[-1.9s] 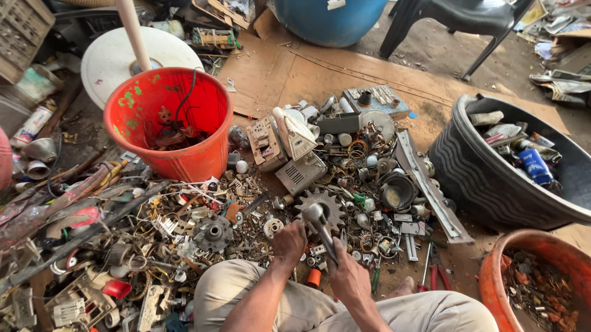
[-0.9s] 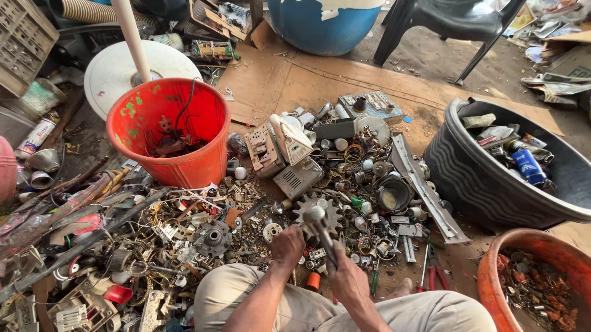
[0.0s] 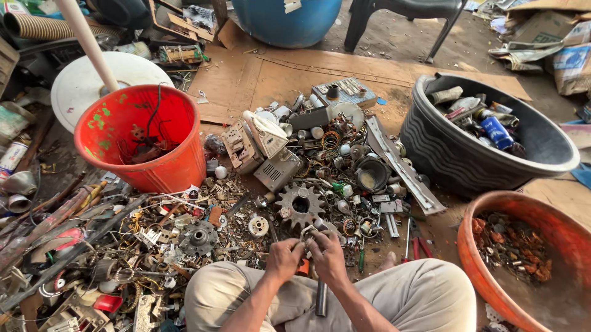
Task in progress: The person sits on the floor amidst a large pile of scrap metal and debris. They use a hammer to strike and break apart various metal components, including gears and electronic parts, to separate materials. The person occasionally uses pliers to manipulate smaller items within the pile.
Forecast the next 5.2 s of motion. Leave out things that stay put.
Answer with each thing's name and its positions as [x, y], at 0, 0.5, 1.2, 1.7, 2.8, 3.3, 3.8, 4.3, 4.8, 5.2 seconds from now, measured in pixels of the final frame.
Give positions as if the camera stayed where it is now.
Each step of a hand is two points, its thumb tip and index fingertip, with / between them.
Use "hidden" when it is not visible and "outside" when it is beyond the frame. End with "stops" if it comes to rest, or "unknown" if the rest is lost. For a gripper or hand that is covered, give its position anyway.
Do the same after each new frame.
silver ring-shaped watch case: [307, 236] [312, 244] [301, 235] [306, 246] [318, 252] [314, 255] [352, 226] [312, 247] [281, 244] [278, 246]
metal watch strap: hidden hidden hidden hidden [300, 267] [302, 261] [217, 260] [140, 284] stops
left hand: [303, 243]/[303, 245] [303, 249]/[301, 247] [292, 241]/[291, 248] [304, 253]/[298, 259] [312, 257]/[312, 264] [314, 260]/[309, 263] [222, 254]/[234, 258] [308, 244]/[307, 234] [276, 233]/[282, 227] [265, 231]/[286, 237]
right hand: [309, 242]/[312, 233] [312, 246]/[314, 249] [314, 254]/[309, 245] [313, 248]/[314, 241] [320, 238]/[320, 245] [316, 239]/[313, 248] [368, 215]/[351, 223] [322, 240]/[313, 235] [337, 264]/[339, 263] [335, 257]/[342, 266]

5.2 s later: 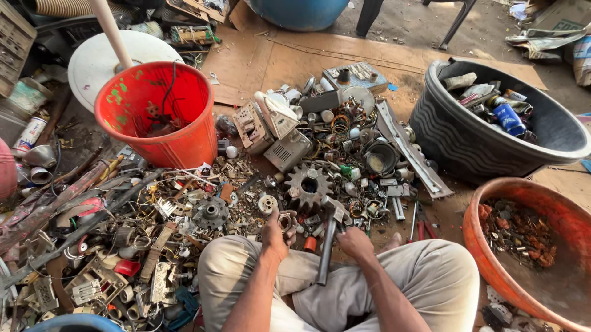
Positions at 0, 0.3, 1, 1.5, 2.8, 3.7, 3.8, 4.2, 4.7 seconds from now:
red-handled pliers: hidden [339, 256] [339, 247] [283, 252] [286, 255] [300, 248] stops
silver ring-shaped watch case: [285, 222] [281, 221] [268, 216] [255, 212] [260, 211] [275, 219] stops
left hand: [273, 208]/[293, 214] [263, 206]/[288, 209] [245, 205]/[271, 205] [230, 204]/[256, 200] [244, 200]/[259, 203] [260, 211]/[280, 216] [258, 209]/[277, 216] [250, 208]/[275, 217] [254, 206]/[276, 219]
right hand: [339, 236]/[346, 246] [348, 249]/[358, 253] [345, 279]/[332, 251] [298, 285]/[283, 255] [293, 287]/[280, 261] [310, 278]/[303, 256] [312, 278]/[304, 257] [312, 278]/[309, 267] [313, 278]/[313, 271]

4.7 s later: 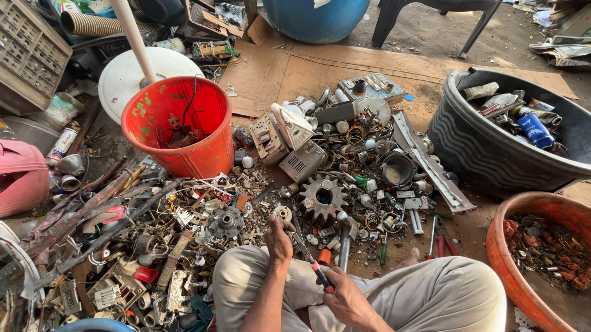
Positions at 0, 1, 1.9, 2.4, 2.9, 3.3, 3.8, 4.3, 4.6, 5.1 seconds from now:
red-handled pliers: [314, 265] [325, 265] [343, 258] [351, 254] [363, 241] stops
gold watch case with band: hidden hidden hidden hidden hidden hidden [351, 146] [358, 198] [328, 251] [326, 258]
left hand: [270, 219]/[291, 232] [275, 214]/[285, 208] [457, 138]/[443, 134] [265, 202]/[266, 201] [277, 197]/[276, 197] [282, 196]/[281, 197] [282, 197]/[283, 199] [308, 212]/[314, 212] [318, 236]/[330, 237] [317, 240]/[330, 244]

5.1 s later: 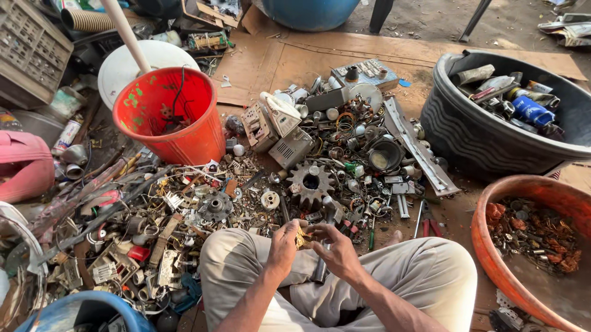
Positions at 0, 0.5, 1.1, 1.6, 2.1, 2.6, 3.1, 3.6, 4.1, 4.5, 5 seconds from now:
red-handled pliers: [351, 226] [351, 226] [351, 226] [351, 226] [351, 226] [351, 226] [349, 225] [350, 220] [323, 229] [301, 236] [300, 236]
gold watch case with band: [301, 238] [305, 241] [297, 243] [296, 245] [297, 244] [303, 242] [283, 215] [283, 215] [281, 211] [275, 203] [272, 208]
left hand: [293, 221]/[307, 225] [302, 222]/[308, 230] [296, 221]/[310, 233] [292, 221]/[301, 231] [304, 240]/[304, 238] [302, 234]/[303, 235] [286, 214]/[286, 215] [286, 213]/[287, 213] [285, 212]/[287, 211] [282, 206]/[281, 208] [282, 214]/[282, 215]
right hand: [313, 243]/[311, 229] [321, 235]/[322, 226] [312, 242]/[309, 227] [309, 243]/[307, 227] [312, 233]/[312, 226] [312, 230]/[314, 223] [338, 232]/[343, 230] [357, 223]/[347, 222] [321, 253]/[318, 236] [310, 256]/[299, 238] [306, 260]/[297, 247]

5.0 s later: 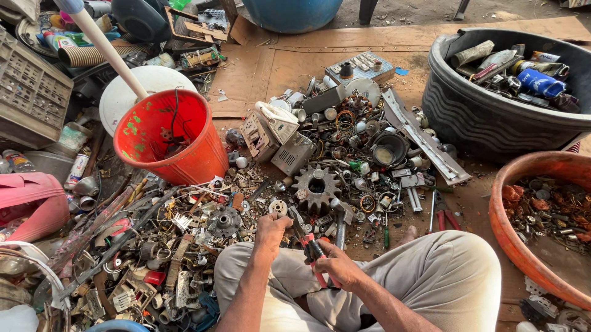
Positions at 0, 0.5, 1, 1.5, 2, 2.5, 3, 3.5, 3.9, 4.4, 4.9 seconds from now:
red-handled pliers: [309, 243] [308, 242] [308, 242] [313, 241] [323, 245] [306, 252] [304, 257] [301, 261] stops
gold watch case with band: [280, 216] [281, 217] [281, 218] [280, 228] [280, 239] [271, 224] [272, 224] [275, 231] [274, 231] [276, 233] [268, 231]
left hand: [290, 221]/[290, 222] [289, 222]/[289, 224] [290, 223]/[291, 225] [294, 227]/[294, 230] [276, 221]/[282, 222] [259, 207]/[267, 207] [241, 203]/[247, 204] [249, 208]/[254, 210] [246, 208]/[252, 210] [247, 211]/[252, 213] [240, 216]/[256, 205]
right hand: [317, 267]/[308, 254] [314, 267]/[309, 256] [302, 253]/[309, 257] [314, 244]/[318, 243] [321, 250]/[320, 253] [316, 268]/[308, 257] [314, 283]/[302, 264] [312, 288]/[294, 266] [314, 289]/[300, 275] [312, 289]/[296, 274] [314, 289]/[300, 277]

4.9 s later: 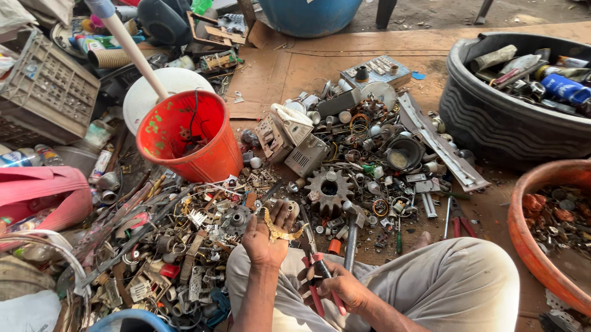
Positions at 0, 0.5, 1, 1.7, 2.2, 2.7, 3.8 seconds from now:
red-handled pliers: [314, 262] [344, 237] [413, 219] [372, 236] [363, 231] [354, 240] [355, 236]
gold watch case with band: [279, 231] [309, 246] [445, 107] [513, 78] stops
left hand: [253, 214]/[269, 204] [293, 228]/[303, 226] [409, 95]/[419, 97] [304, 203]/[298, 199] [363, 166]/[360, 161] [369, 153]/[368, 156] [356, 151]/[353, 152]
right hand: [324, 289]/[310, 277] [348, 262]/[336, 243] [403, 232]/[405, 222] [365, 245]/[364, 243] [361, 244]/[359, 241] [351, 259]/[355, 246] [354, 253]/[356, 241]

